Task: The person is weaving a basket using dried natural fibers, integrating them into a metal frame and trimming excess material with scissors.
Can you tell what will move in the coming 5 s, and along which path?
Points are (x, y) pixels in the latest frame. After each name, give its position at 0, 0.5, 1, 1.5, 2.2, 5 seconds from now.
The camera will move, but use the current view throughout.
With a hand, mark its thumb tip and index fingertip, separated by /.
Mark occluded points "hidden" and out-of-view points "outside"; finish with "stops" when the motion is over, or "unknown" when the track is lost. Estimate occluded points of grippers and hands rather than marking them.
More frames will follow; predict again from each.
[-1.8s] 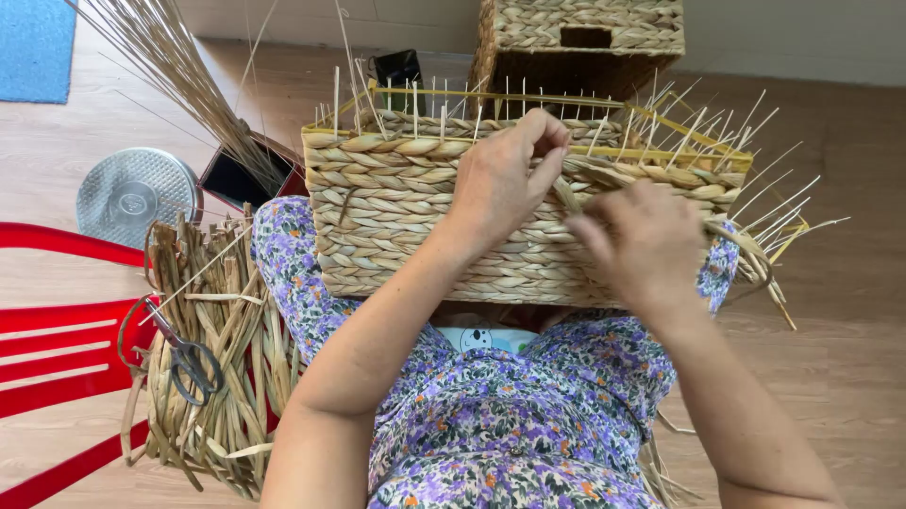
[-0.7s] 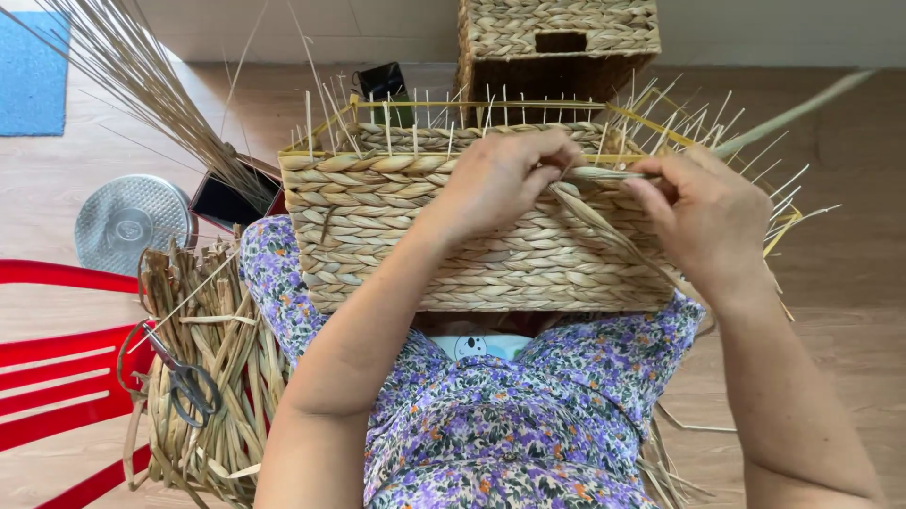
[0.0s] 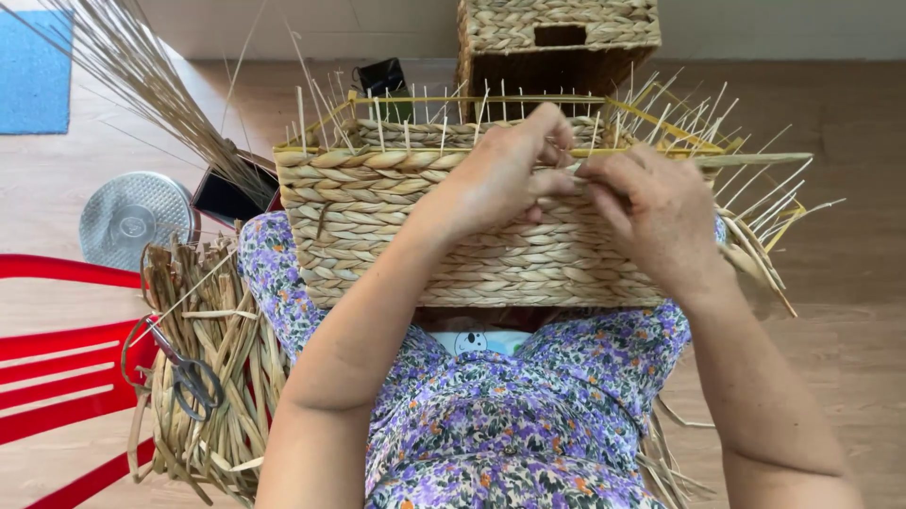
left hand: (572, 178)/(561, 148) (568, 171)/(564, 160) (598, 182)/(611, 155) (568, 166)/(583, 128) (593, 154)/(593, 146) (26, 321)/(44, 306)
right hand: (582, 192)/(586, 174) (604, 167)/(594, 138) (655, 173)/(676, 163) (624, 222)/(644, 204) (612, 171)/(611, 163) (609, 184)/(611, 145)

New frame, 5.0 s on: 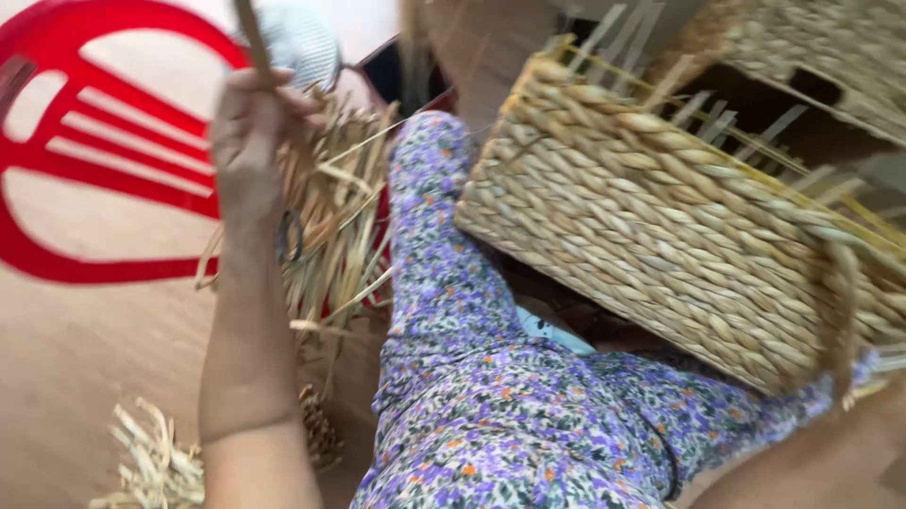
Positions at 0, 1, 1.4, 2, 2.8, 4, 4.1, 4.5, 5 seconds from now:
woven basket with metal frame: (679, 233) (707, 219) (713, 214) (706, 210) (706, 214) (698, 211) (713, 215) (742, 215) (714, 216)
long dried fiber strand: (258, 49) outside outside stops
left hand: (270, 89)/(289, 85) (828, 250)/(862, 226) (834, 252)/(863, 246) (851, 248)/(867, 235) (873, 252)/(876, 240) (893, 263)/(892, 253) (904, 283)/outside (905, 246)/outside outside
right hand: (895, 279)/outside outside (894, 276)/outside (858, 269)/(894, 279) outside outside outside outside outside

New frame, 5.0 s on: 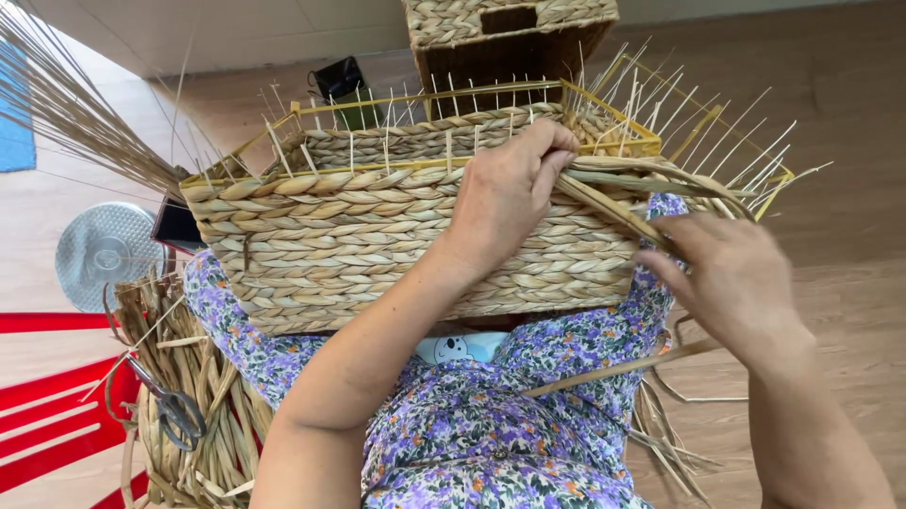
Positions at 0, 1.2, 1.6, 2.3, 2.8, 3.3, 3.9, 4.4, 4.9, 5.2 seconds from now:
long dried fiber strand: (630, 366) (766, 84) (791, 120) (754, 169) (877, 230) (664, 279) (709, 276) (687, 273) (784, 189) (849, 167)
left hand: (569, 152)/(566, 143) (580, 149)/(576, 140) (594, 175)/(599, 154) (596, 149)/(593, 133) (602, 162)/(588, 156) (601, 160)/(604, 148) (597, 148)/(608, 123) (615, 154)/(619, 142) (635, 194)/(631, 168) (622, 193)/(622, 182)
right hand: (675, 238)/(684, 217) (605, 174)/(607, 161) (676, 144)/(691, 106) (626, 242)/(650, 207) (647, 169)/(642, 165) (632, 174)/(636, 165) (669, 173)/(673, 156) (686, 272)/(709, 237) (856, 215)/(855, 193) (887, 225)/(879, 202)

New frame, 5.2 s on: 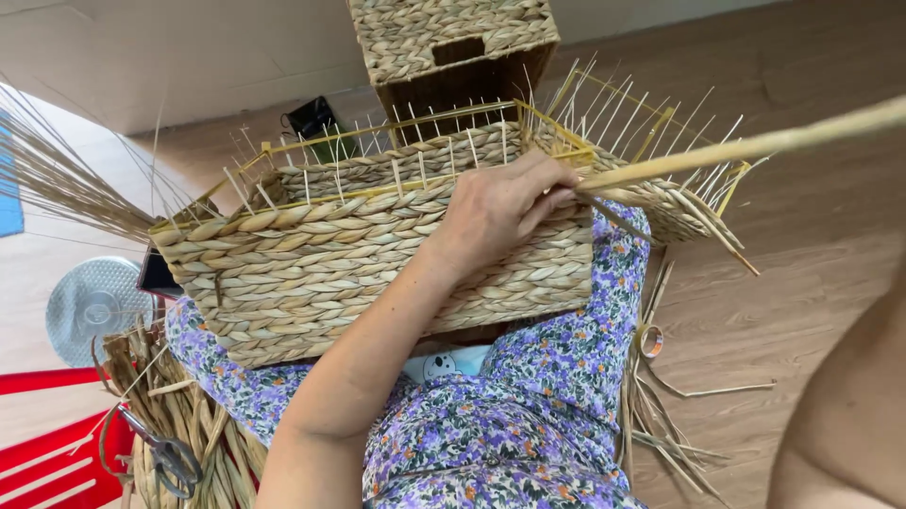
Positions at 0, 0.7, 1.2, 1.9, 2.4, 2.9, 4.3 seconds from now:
long dried fiber strand: (743, 147) (746, 220) (701, 332) (655, 292) (586, 248) (598, 197) (578, 175)

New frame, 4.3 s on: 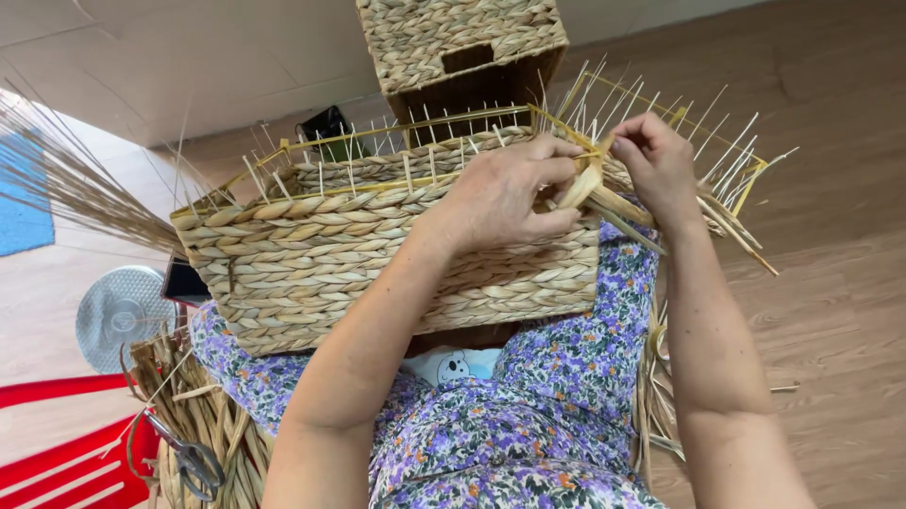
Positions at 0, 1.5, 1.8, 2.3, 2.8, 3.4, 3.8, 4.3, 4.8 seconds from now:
woven basket with metal frame: (392, 238) (412, 226) (394, 260) (418, 234) (420, 235) (420, 235) (420, 235) (420, 235) (409, 235)
dark-handled scissors: (187, 454) (187, 454) (142, 437) (202, 424) (70, 487) (403, 354) (414, 338) (429, 338) (356, 260)
curled fiber scrap: (130, 441) (130, 441) (130, 441) (149, 425) (16, 432) (439, 350) (391, 313) outside (111, 491)
left hand: (570, 216)/(560, 195) (179, 391)/(157, 386) (167, 435)/(157, 432) (235, 417)/(205, 431) (86, 500)/(88, 483) (408, 410)/(381, 374) (357, 353)/(371, 346) (143, 463)/(154, 434) (260, 282)/(236, 282)
right hand: (613, 145)/(611, 142) (586, 250)/(596, 220) (567, 278)/(573, 242) (583, 263)/(595, 232) (630, 272)/(628, 271) (428, 381)/(405, 331) (425, 360)/(407, 314) (448, 368)/(411, 320) (393, 292)/(348, 249)

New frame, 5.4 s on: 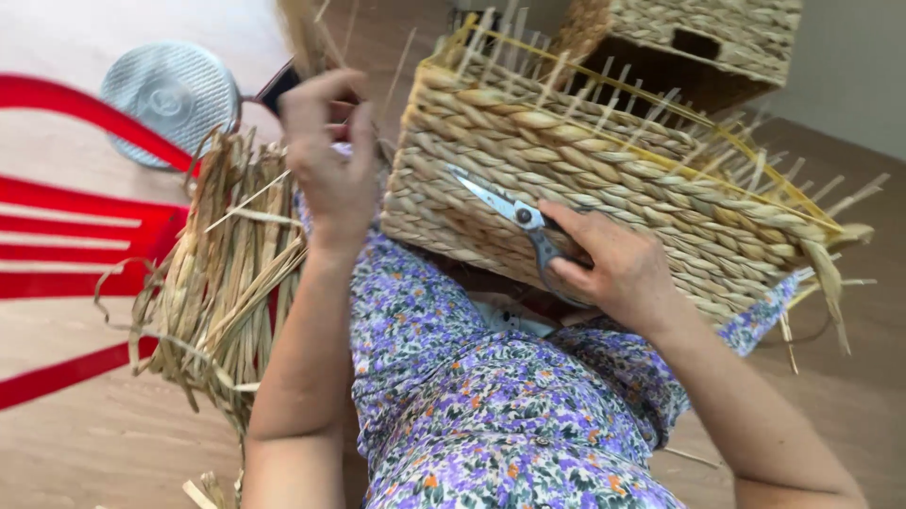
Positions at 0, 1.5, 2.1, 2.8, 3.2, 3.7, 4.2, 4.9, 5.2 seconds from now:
woven basket with metal frame: (595, 191) (560, 180) (563, 179) (571, 180) (573, 182) (587, 185) (580, 185) (569, 183) (572, 186)
dark-handled scissors: (535, 223) (859, 257) (846, 245) (850, 241) (812, 224) (827, 225) (768, 200) (757, 205) (738, 186)
left hand: (377, 111)/(362, 91) (843, 178)/(821, 166) (790, 175)/(759, 158) (789, 152)/(745, 128) (755, 162)/(755, 150) (752, 113)/(756, 67) (706, 145)/(700, 132) (660, 90)/(658, 95) (653, 108)/(630, 79)
right hand: (555, 264)/(553, 203) (853, 286)/(859, 230) (817, 274)/(832, 221) (813, 287)/(834, 227) (779, 266)/(800, 212) (797, 273)/(822, 211) (732, 251)/(756, 187) (735, 241)/(749, 186) (710, 241)/(732, 169)

